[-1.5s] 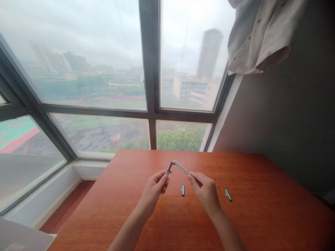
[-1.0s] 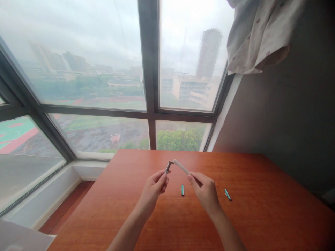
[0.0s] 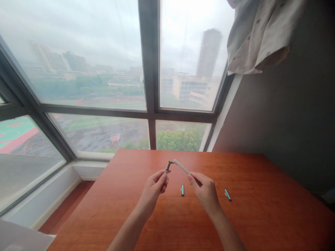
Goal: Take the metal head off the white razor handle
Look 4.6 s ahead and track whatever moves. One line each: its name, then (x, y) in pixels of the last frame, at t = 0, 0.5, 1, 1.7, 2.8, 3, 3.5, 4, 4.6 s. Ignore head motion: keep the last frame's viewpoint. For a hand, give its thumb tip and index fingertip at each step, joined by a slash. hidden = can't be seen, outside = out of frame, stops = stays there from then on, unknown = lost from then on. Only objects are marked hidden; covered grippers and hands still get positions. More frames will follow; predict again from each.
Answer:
right hand: (190, 176)/(187, 177) (190, 177)/(187, 178) (190, 176)/(187, 178) (188, 175)/(181, 184) (187, 178)/(183, 178) stops

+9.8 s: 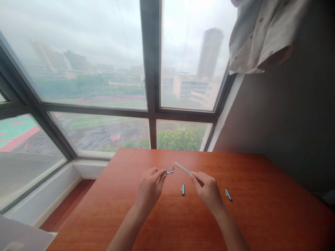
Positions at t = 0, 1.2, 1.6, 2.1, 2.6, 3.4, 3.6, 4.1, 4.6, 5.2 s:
white toothbrush: (194, 177) (193, 178) (193, 178) (194, 176) (214, 181) (213, 191) (212, 192) (215, 193) stops
teal and metal razor head: (183, 190) (183, 190) (183, 190) (183, 190) (183, 190) (183, 190) (183, 190) (183, 190) (183, 190) (185, 179)
left hand: (165, 175)/(167, 174) (166, 175)/(168, 175) (166, 173)/(168, 172) (168, 174)/(170, 173) (170, 175)/(172, 175) (171, 176)/(173, 175) (171, 176)/(173, 177) (170, 175)/(172, 175) (169, 174)/(171, 175) (172, 176)/(175, 174)
right hand: (192, 176)/(188, 177) (192, 177)/(189, 179) (191, 175)/(187, 182) (192, 174)/(189, 181) (214, 181)/(212, 183) (213, 186)/(212, 188) (211, 186)/(212, 187) (210, 181)/(211, 182) (186, 196)/(183, 190) (185, 183)/(183, 177)

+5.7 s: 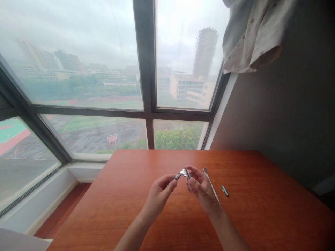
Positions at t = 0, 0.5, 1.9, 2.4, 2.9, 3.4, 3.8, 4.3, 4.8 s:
white razor handle: (174, 180) (174, 180) (174, 180) (175, 181) (175, 180) (174, 179) (170, 178) (176, 186) (187, 180)
teal and metal razor head: (187, 174) (187, 173) (187, 174) (187, 174) (187, 174) (186, 174) (179, 167) (181, 168) (195, 165)
left hand: (178, 182)/(180, 176) (178, 183)/(181, 177) (177, 184)/(181, 178) (178, 185)/(181, 181) (178, 183)/(181, 179) (177, 183)/(180, 178) (173, 178)/(175, 175) (178, 180)/(180, 186) (184, 187)/(185, 190)
right hand: (190, 178)/(187, 168) (190, 179)/(187, 168) (190, 180)/(186, 168) (190, 181)/(185, 169) (189, 180)/(186, 169) (187, 180)/(184, 169) (188, 175)/(185, 171) (178, 181)/(176, 180) (189, 174)/(188, 174)

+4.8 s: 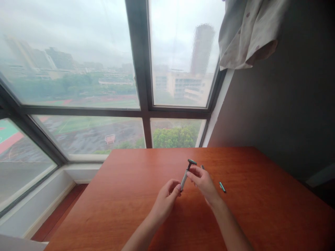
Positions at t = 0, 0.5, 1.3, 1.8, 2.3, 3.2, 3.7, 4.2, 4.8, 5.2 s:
white razor handle: (185, 178) (195, 178) (203, 182) (205, 179) (209, 186) stops
teal and metal razor head: (192, 162) (197, 163) (201, 166) (205, 164) (201, 172) stops
left hand: (182, 185)/(183, 188) (181, 187)/(181, 187) (182, 189)/(183, 189) (182, 189)/(183, 189) (182, 190)/(183, 189) (172, 185)/(174, 192) stops
right hand: (187, 172)/(186, 172) (196, 173)/(197, 175) (203, 176)/(205, 179) (206, 174)/(207, 178) (209, 182)/(208, 183) (175, 182)/(177, 192) stops

